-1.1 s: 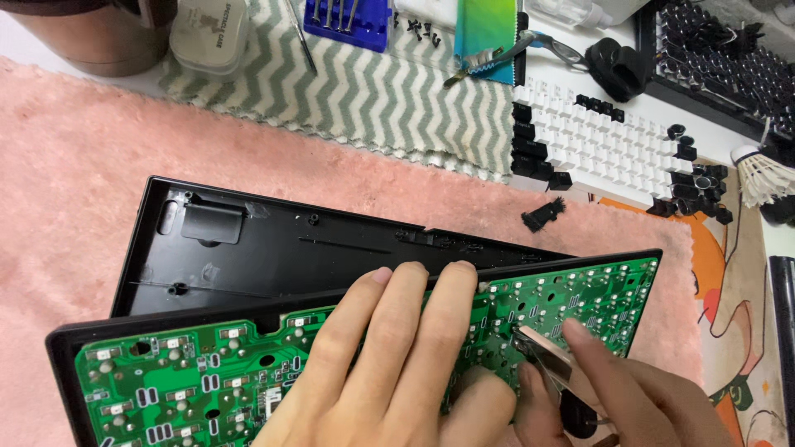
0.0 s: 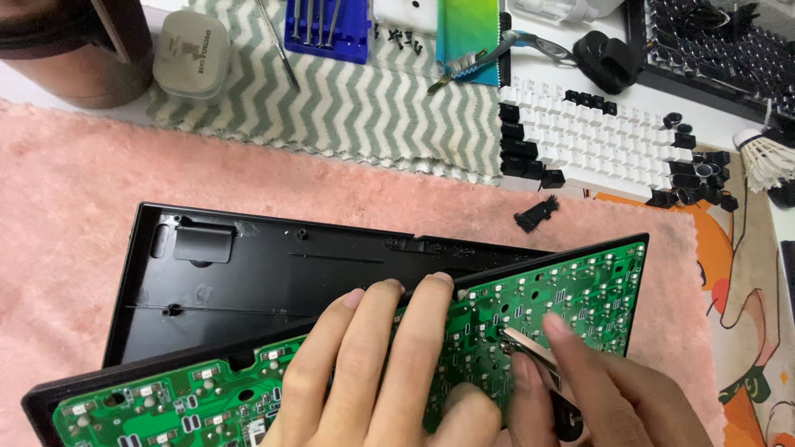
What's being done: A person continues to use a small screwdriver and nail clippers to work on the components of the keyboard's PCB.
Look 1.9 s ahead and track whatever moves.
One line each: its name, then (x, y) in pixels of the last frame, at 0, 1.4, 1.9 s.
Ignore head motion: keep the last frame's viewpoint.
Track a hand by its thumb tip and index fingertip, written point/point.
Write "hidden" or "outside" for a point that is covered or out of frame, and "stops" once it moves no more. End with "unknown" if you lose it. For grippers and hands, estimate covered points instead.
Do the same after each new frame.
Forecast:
green keyboard PCB in black frame: (373, 379) (404, 389) (423, 378)
metal nail clippers: (540, 365) (585, 305) (562, 249)
left hand: (453, 373)/(451, 396) outside/(445, 371) outside/(455, 353)
right hand: (535, 360)/(552, 315) (573, 312)/(544, 271) (555, 284)/(562, 217)

